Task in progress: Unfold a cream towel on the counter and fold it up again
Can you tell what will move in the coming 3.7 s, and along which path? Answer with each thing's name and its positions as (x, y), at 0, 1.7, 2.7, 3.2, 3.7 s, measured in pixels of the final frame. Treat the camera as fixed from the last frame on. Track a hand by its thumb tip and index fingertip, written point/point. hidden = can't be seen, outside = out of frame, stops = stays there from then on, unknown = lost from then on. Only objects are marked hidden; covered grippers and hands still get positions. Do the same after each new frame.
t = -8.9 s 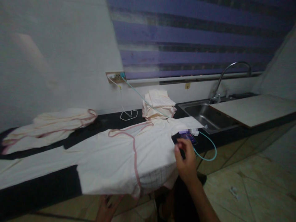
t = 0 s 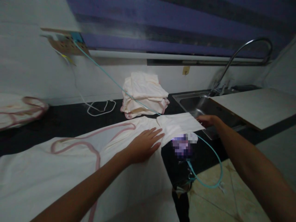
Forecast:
cream long-sleeved garment with pink trim: (95, 173) (94, 182) (88, 185) (87, 187) (90, 184)
left hand: (159, 145)/(163, 137) (163, 150)/(165, 136) (102, 104)/(121, 116) unknown

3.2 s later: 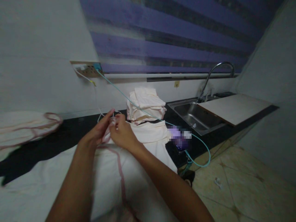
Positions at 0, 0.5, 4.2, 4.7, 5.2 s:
cream long-sleeved garment with pink trim: (118, 173) (121, 169) (124, 178) (118, 180) (116, 181)
right hand: (110, 124)/(113, 117) (134, 129)/(132, 124) (149, 137)/(152, 131) (147, 137)/(151, 130) (146, 136)/(150, 130)

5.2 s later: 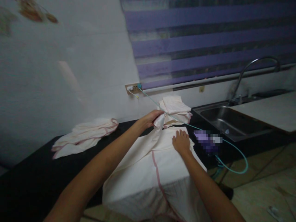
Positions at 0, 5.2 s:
cream long-sleeved garment with pink trim: (155, 168) (148, 176)
left hand: (168, 114)/(166, 117) (91, 173)/(98, 168)
right hand: (175, 137)/(178, 132) (206, 148)/(207, 151)

